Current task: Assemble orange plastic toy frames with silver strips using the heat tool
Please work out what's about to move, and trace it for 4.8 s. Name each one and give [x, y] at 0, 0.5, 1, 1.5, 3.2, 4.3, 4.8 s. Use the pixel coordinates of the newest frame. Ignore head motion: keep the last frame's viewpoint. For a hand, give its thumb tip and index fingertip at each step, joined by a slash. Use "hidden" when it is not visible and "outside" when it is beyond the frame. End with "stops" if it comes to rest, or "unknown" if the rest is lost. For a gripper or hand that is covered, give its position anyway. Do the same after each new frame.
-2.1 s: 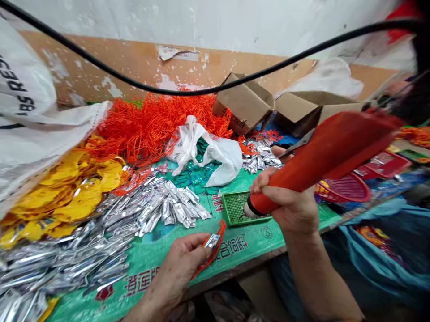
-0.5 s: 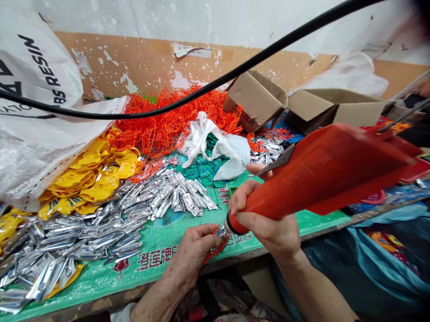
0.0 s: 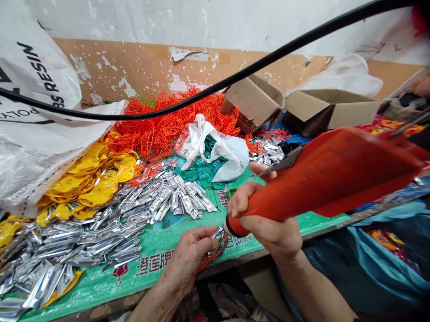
red electric screwdriver: [319, 179] [289, 164] [280, 169] [278, 171] [293, 172] [295, 184] [302, 202]
orange toy frame with silver strips: [215, 247] [215, 234] [215, 237] [216, 237] hidden hidden hidden
left hand: [224, 243]/[226, 238] [217, 234]/[216, 237] [219, 230]/[215, 235] [220, 229]/[212, 237] unknown
right hand: [238, 216]/[243, 206] [248, 184]/[253, 181] [242, 188]/[248, 190] [241, 189]/[247, 191] [227, 219]/[237, 173] [223, 227]/[227, 221] [216, 240]/[222, 217]

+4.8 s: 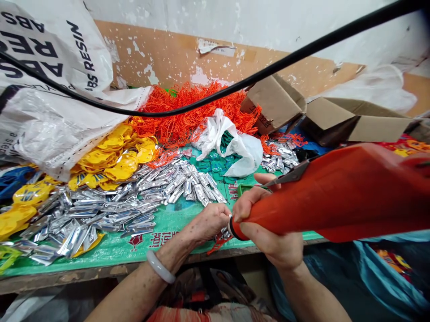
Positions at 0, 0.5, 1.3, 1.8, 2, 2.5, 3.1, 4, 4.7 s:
red electric screwdriver: [329, 195] [346, 197] [322, 156] [325, 131] [327, 118] stops
orange toy frame with silver strips: hidden [227, 238] [214, 231] [189, 265] [163, 274] outside outside outside outside
yellow toy hood piece: [90, 244] [90, 244] [90, 244] [90, 244] [90, 244] [90, 244] [90, 244] [63, 247] [86, 227]
right hand: [235, 221]/[244, 201] [253, 217]/[270, 182] [276, 172]/[288, 168] unknown

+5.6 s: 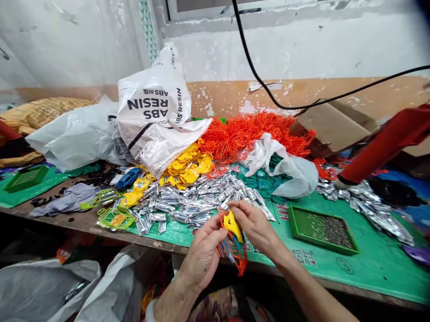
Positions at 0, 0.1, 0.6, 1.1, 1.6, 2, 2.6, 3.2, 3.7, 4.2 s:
orange toy frame with silver strips: [234, 246] [239, 243] [253, 221] [254, 229] [252, 230] [254, 230] [260, 262] [251, 270] [245, 272] [251, 274]
yellow toy hood piece: [231, 224] [234, 222] [281, 229] [290, 239] [288, 236] [288, 234] [267, 230] [259, 238] [256, 243] [259, 238]
left hand: [231, 229]/[232, 210] [238, 230]/[238, 207] [249, 244]/[269, 226] [275, 252]/[286, 236] [269, 255]/[289, 238] [270, 258]/[290, 239] [269, 243]/[275, 236] [249, 219]/[260, 243] [257, 235]/[259, 249] [263, 238]/[261, 247]
right hand: [230, 208]/[226, 210] [233, 210]/[228, 208] [293, 254]/[276, 218] [302, 268]/[282, 217] [298, 267]/[280, 219] [287, 266]/[280, 218] [272, 236]/[263, 213] [260, 241]/[252, 228] [255, 244]/[248, 234] [256, 240]/[252, 238]

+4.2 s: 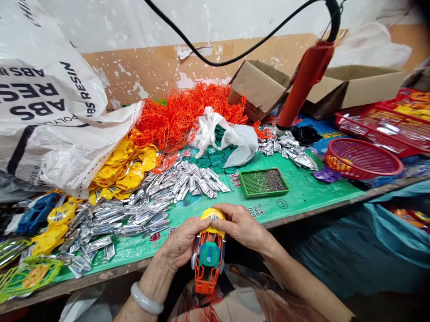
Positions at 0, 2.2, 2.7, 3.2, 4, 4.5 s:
red electric screwdriver: [304, 85] [300, 134] [301, 136] [299, 138] [303, 121] [291, 128]
orange toy frame with silver strips: [209, 258] hidden hidden hidden [240, 227] [240, 229]
yellow toy hood piece: [212, 220] hidden hidden hidden [234, 201] [232, 202]
right hand: [211, 223]/[208, 221] [264, 158]/[267, 155] [263, 161]/[267, 150] [260, 162]/[265, 150] [259, 151]/[269, 126] [249, 160]/[256, 150]

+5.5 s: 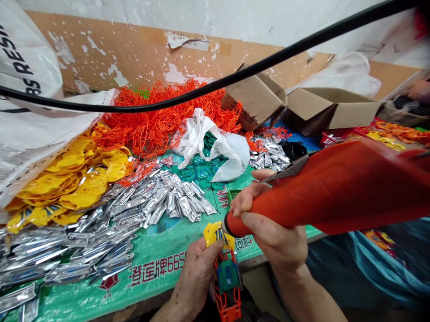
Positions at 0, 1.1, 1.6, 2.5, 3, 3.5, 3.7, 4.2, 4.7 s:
red electric screwdriver: [326, 192] [323, 178] [315, 180] [335, 170] [324, 188] [324, 194] [325, 198] [331, 197] [350, 189]
orange toy frame with silver strips: [227, 278] [225, 267] [224, 262] [223, 265] [224, 271] stops
left hand: [228, 236]/[226, 251] [227, 237]/[229, 244] [225, 238]/[227, 244] [225, 234]/[227, 241] [225, 233]/[227, 242] [225, 232]/[227, 240] [224, 230]/[228, 239] [224, 230]/[225, 242] [224, 232]/[225, 243]
right hand: [241, 210]/[249, 200] [268, 190]/[277, 181] [264, 192]/[270, 188] [274, 185]/[285, 177] [272, 211]/[278, 170] [262, 214]/[266, 182] [259, 219]/[266, 189] [245, 219]/[252, 199] [274, 210]/[284, 181]

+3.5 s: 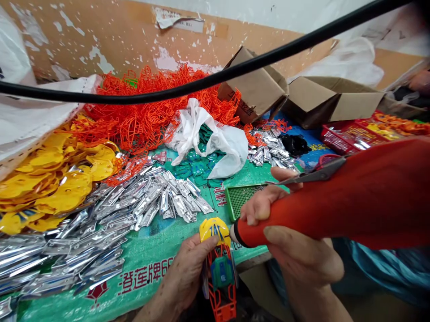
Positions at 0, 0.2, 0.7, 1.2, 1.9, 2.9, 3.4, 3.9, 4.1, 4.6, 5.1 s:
red electric screwdriver: [343, 201] [344, 205] [349, 203] [379, 196] [342, 181] [327, 184] [332, 172] [352, 190] [337, 202] [317, 202] [319, 204]
orange toy frame with silver strips: [221, 276] [222, 274] [221, 275] [219, 276] hidden hidden [222, 269] [222, 275] [220, 276] [218, 283] [218, 282]
right hand: [265, 223]/[269, 183] [262, 228]/[269, 192] [245, 226]/[252, 203] [280, 218]/[291, 183] [271, 195]/[279, 188] [261, 197]/[275, 172] [269, 188]/[278, 180] [273, 214]/[294, 183] [249, 227]/[270, 187] [237, 229]/[252, 178] [239, 233]/[253, 188]

